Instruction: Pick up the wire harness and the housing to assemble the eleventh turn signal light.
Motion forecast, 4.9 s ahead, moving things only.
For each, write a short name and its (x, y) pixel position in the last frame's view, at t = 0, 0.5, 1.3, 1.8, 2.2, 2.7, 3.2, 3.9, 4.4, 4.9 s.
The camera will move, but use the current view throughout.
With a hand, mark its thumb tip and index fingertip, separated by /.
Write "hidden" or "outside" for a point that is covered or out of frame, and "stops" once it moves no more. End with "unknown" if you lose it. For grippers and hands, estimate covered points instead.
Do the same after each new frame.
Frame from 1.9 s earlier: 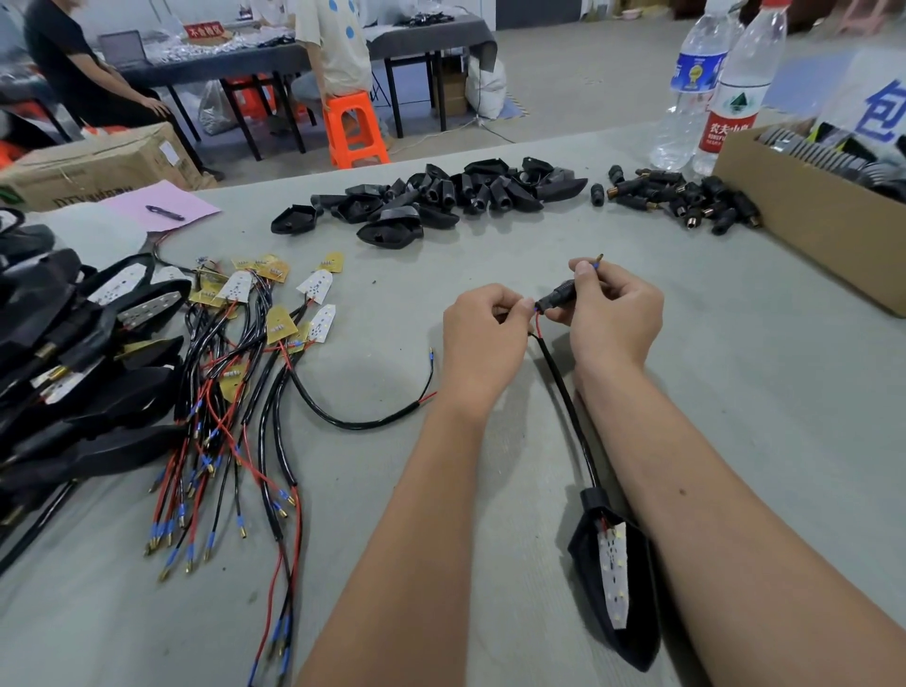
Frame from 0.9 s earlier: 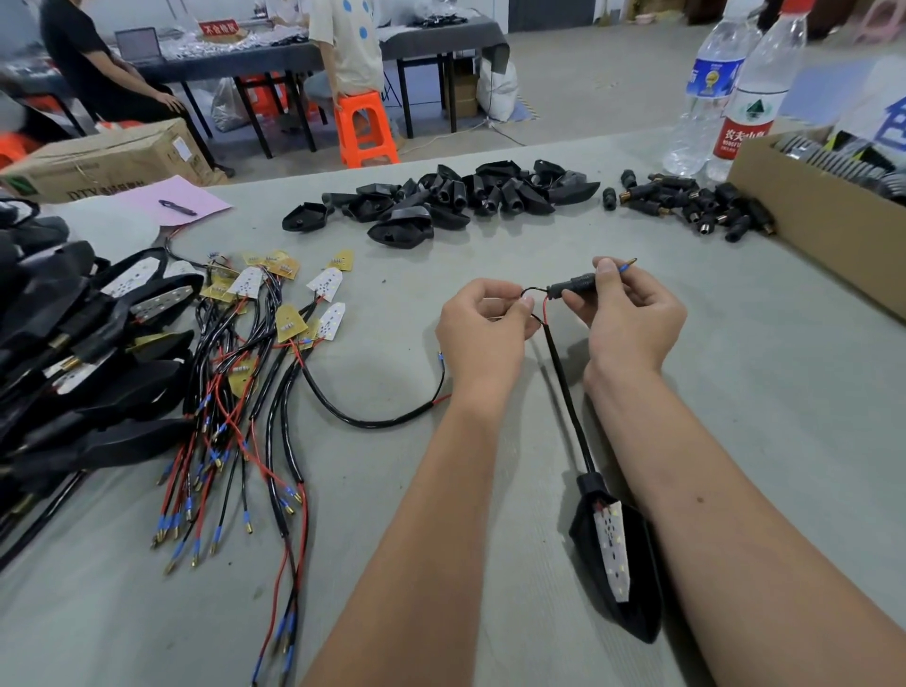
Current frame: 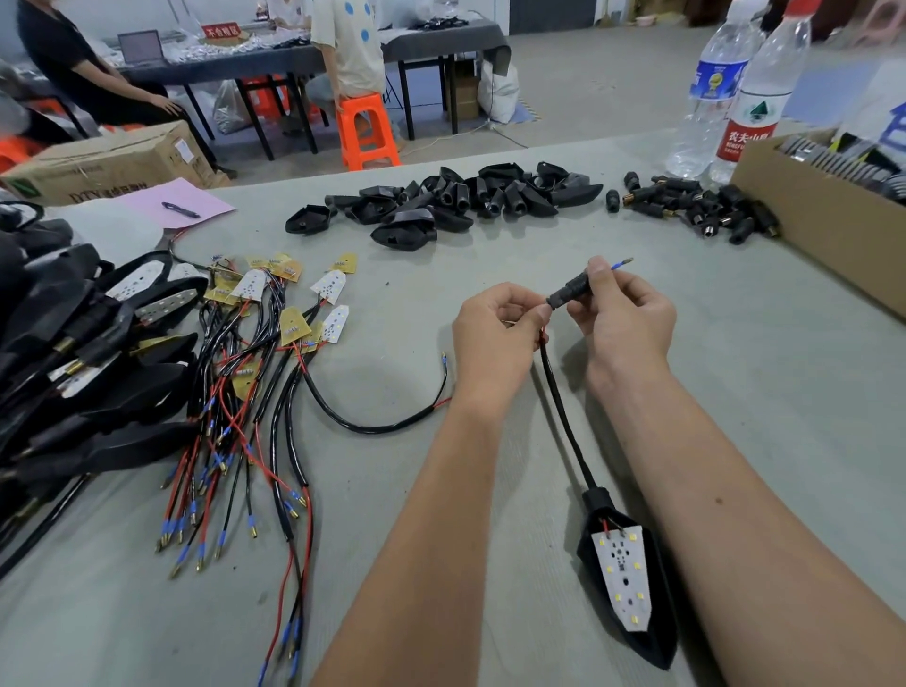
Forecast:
black turn signal housing with LED board and cable: (623, 569) (599, 556) (477, 533) (477, 529) (479, 525) (481, 509) (482, 485) (515, 477) (477, 426) (473, 425)
black threaded mounting stem: (569, 290) (583, 284) (590, 313) (594, 317) (591, 318) (591, 329) (543, 295) (570, 309) (576, 304) (554, 302)
left hand: (540, 316)/(545, 314) (532, 321)/(540, 317) (547, 352)/(547, 343) (550, 355)/(556, 343) (553, 349)/(551, 340) (568, 355)/(562, 354) (533, 324)/(524, 321) (555, 326)/(546, 328) (537, 334)/(537, 334) (536, 315)/(535, 322)
right hand: (592, 262)/(590, 285) (615, 255)/(601, 271) (657, 265)/(644, 282) (650, 253)/(635, 267) (666, 250)/(653, 261) (684, 262)/(670, 274) (563, 268)/(554, 279) (602, 268)/(595, 274) (640, 268)/(634, 271) (574, 265)/(584, 272)

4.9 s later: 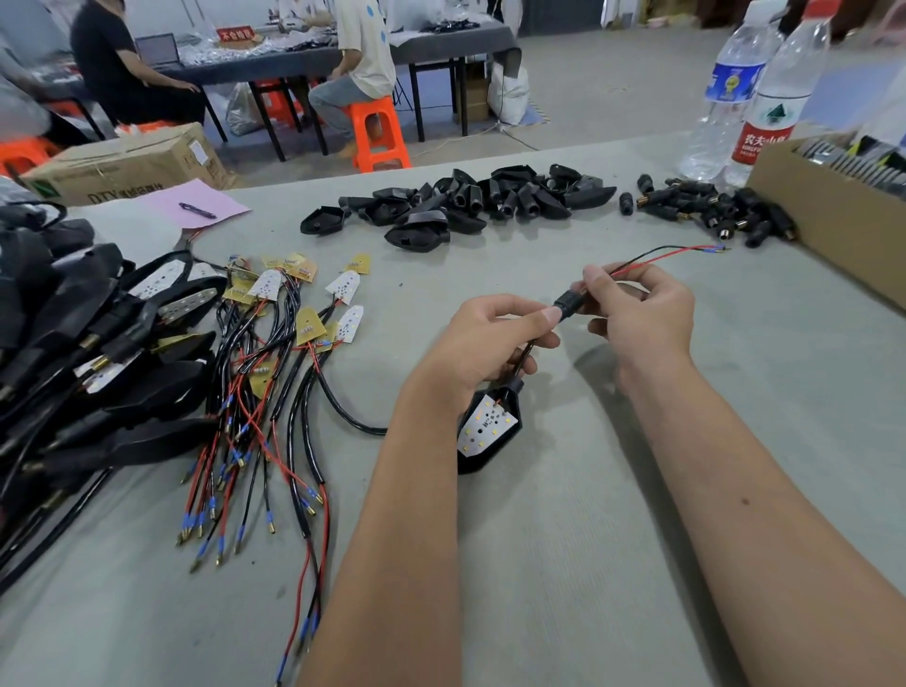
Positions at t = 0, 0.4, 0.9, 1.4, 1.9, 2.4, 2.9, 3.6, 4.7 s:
black turn signal housing with LED board and cable: (487, 425) (488, 408) (493, 382) (495, 369) (486, 347) (485, 346) (493, 344) (487, 335) (444, 303)
black threaded mounting stem: (569, 303) (561, 316) (550, 313) (555, 315) (550, 300) (541, 299) (538, 305) (533, 310) (502, 316)
left hand: (551, 317)/(549, 324) (548, 335)/(549, 345) (537, 331)/(535, 339) (532, 350)/(521, 335) (511, 331)/(516, 317) (507, 329)/(518, 317) (526, 323)/(528, 324) (492, 340)/(498, 318) (447, 283)/(448, 294)
right hand: (590, 267)/(600, 274) (608, 265)/(615, 274) (609, 256)/(605, 273) (606, 263)/(603, 280) (567, 280)/(580, 271) (565, 286)/(573, 274) (548, 291)/(550, 286) (587, 275)/(591, 279) (493, 325)/(490, 313)

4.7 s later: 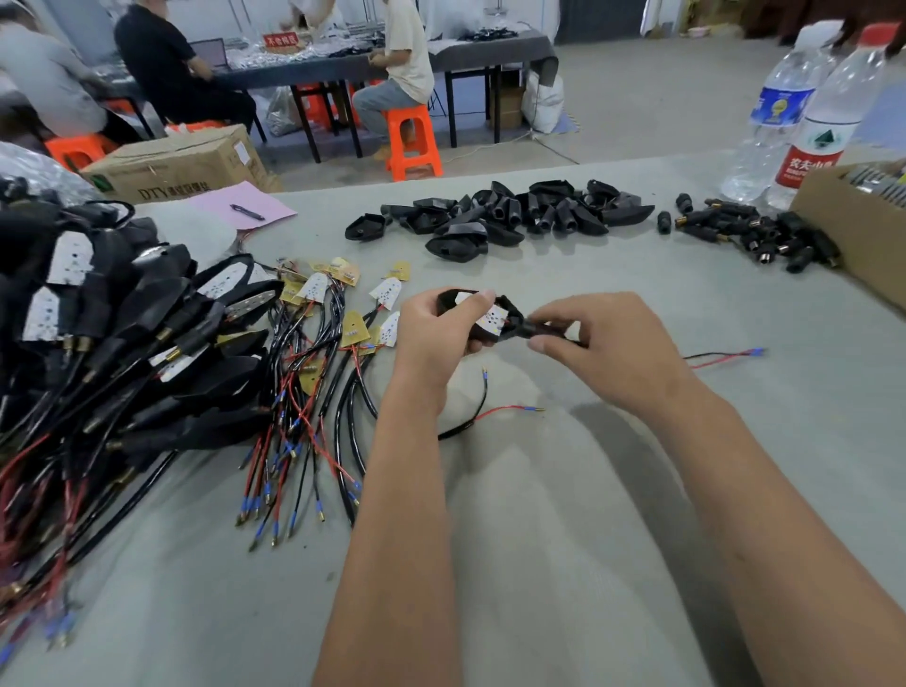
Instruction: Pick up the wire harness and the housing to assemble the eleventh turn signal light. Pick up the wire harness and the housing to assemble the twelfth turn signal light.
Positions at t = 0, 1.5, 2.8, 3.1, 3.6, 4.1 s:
black turn signal housing with LED board and cable: (484, 314) (222, 320) hidden hidden hidden hidden
wire harness with LED board: (450, 432) (413, 436) (578, 277) (584, 268) (581, 261) (595, 262)
black turn signal housing: (457, 246) (457, 246) (459, 247) (458, 245) (472, 258) (523, 336)
left hand: (489, 297)/(490, 307) (313, 323)/(320, 316) (510, 264)/(474, 258) (481, 256)/(455, 257) (489, 249)/(460, 253) (522, 309)/(518, 325)
right hand: (532, 338)/(529, 326) (373, 382)/(391, 388) (566, 302)/(554, 303) (572, 283)/(556, 307) (549, 316)/(551, 310) (571, 305)/(570, 298)

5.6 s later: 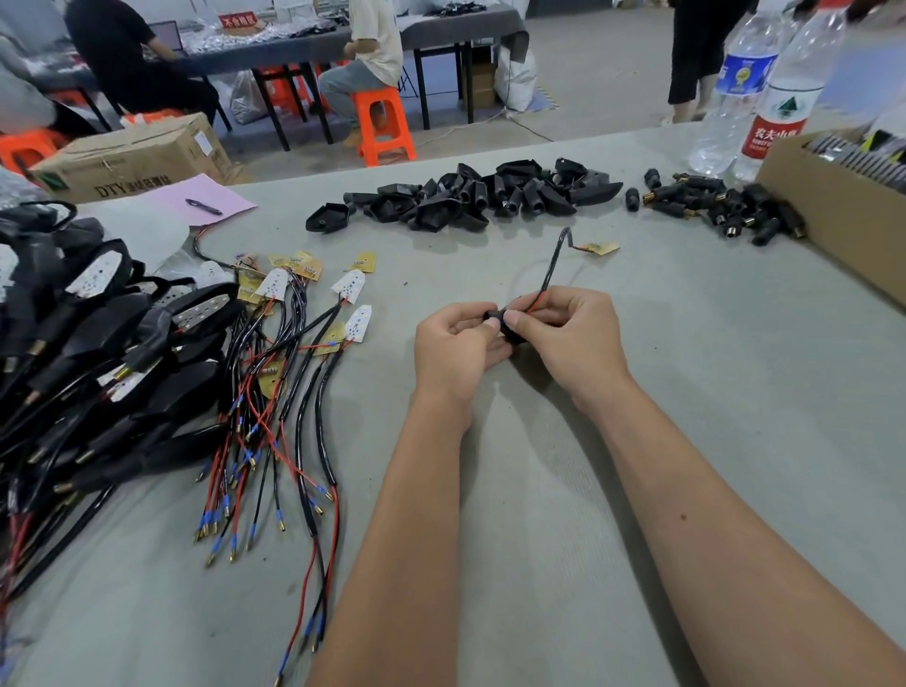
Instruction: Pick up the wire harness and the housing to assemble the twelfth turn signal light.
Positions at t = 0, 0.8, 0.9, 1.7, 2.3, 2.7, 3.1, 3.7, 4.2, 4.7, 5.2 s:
wire harness with LED board: (553, 263) (561, 270) (564, 270) (548, 300) (493, 303) (411, 311) (416, 298) (402, 310) (400, 311) (403, 308) (392, 304)
black turn signal housing: (510, 326) (511, 312) (517, 315) (498, 311) (513, 312) (485, 308) (506, 303) (524, 315) (525, 313) (536, 310) (535, 306)
left hand: (491, 328)/(498, 315) (479, 307)/(483, 321) (471, 309)/(478, 323) (457, 300)/(446, 303) (476, 304)/(476, 303) (415, 303)/(421, 306) (448, 296)/(455, 303) (483, 322)/(470, 320) (489, 313)/(468, 317) (486, 312)/(463, 307) (442, 303)/(441, 307)
right hand: (510, 311)/(511, 315) (513, 307)/(518, 313) (532, 280)/(525, 301) (572, 277)/(580, 291) (525, 289)/(514, 300) (557, 269)/(551, 286) (559, 279)/(569, 279) (538, 300)/(539, 298) (547, 297)/(549, 297) (541, 296)/(568, 291) (540, 299)/(535, 289)

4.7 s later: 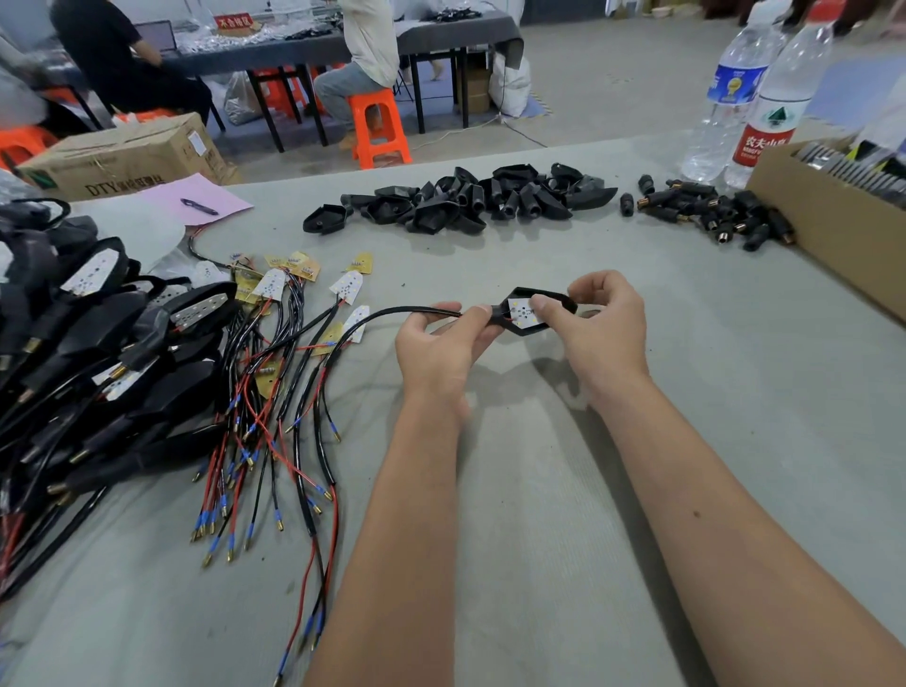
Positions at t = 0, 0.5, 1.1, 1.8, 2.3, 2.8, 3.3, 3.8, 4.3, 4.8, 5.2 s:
wire harness with LED board: (402, 309) (392, 304) (407, 309) (439, 324) (450, 329) (446, 334) (434, 327) (454, 333) (622, 362) (644, 368) (513, 398)
black turn signal housing: (534, 312) (533, 308) (534, 297) (593, 342) (602, 351) (562, 341) (557, 351) (566, 373) (588, 487) (581, 479) (602, 485)
left hand: (485, 313)/(462, 308) (441, 304)/(441, 307) (468, 303)/(469, 307) (395, 293)/(449, 316) (345, 293)/(412, 334) (325, 299)/(386, 337) (310, 311)/(378, 330) (346, 281)/(358, 289) (632, 240)/(629, 273) (622, 255)/(644, 264) (542, 306)/(550, 307)
right hand: (539, 298)/(566, 293) (538, 301)/(533, 291) (544, 292)/(537, 283) (472, 326)/(478, 335) (482, 332)/(486, 337) (497, 338)/(502, 343) (550, 343)/(548, 345) (557, 365)/(589, 361) (687, 274)/(692, 281) (727, 253)/(723, 254) (615, 260)/(620, 251)

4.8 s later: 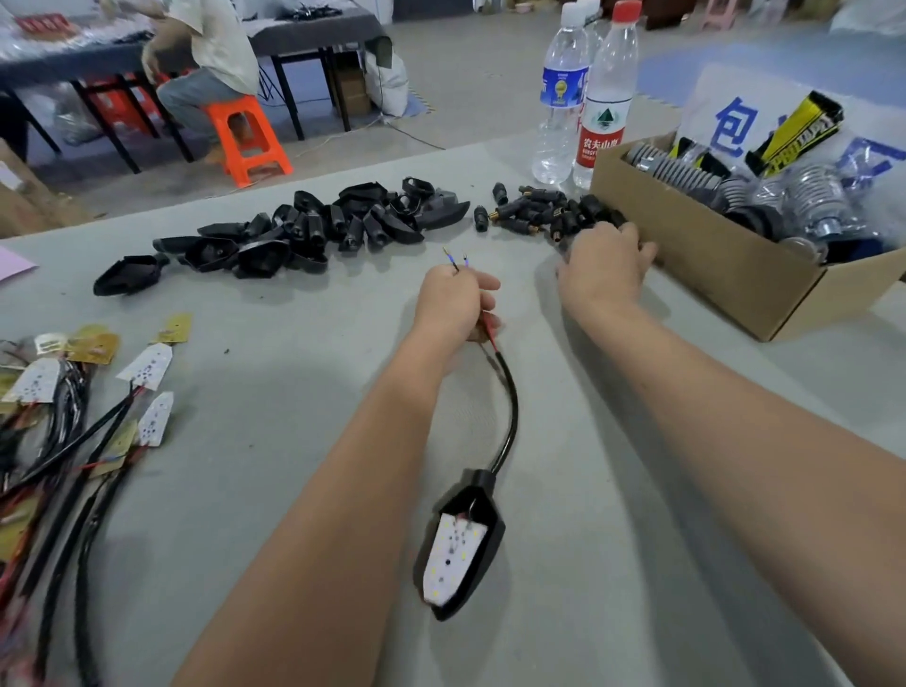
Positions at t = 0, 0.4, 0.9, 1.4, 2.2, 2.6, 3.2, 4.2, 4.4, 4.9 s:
wire harness with LED board: (511, 404) (365, 475) (331, 525) (333, 524) (356, 475) (362, 468) (353, 508) (417, 460) (433, 453) (429, 454)
black turn signal housing: (460, 545) (475, 560) (449, 582) (453, 575) (455, 577) (453, 585) (449, 589) (496, 584) stops
black threaded mounting stem: hidden (462, 299) (419, 350) (401, 358) (399, 349) (429, 334) (395, 372) (419, 356) stops
left hand: (468, 285)/(493, 290) (384, 360)/(392, 360) (377, 383)/(380, 379) (378, 385)/(381, 389) (355, 374)/(336, 365) (362, 375)/(354, 375) (383, 354)/(390, 333) (356, 387)/(359, 376) (369, 393)/(376, 391) (364, 388)/(371, 389)
right hand: (577, 264)/(575, 265) (454, 297)/(456, 287) (434, 337)/(423, 328) (408, 342)/(395, 320) (412, 326)/(399, 335) (445, 312)/(429, 317) (388, 353)/(376, 362) (445, 336)/(411, 335) stops

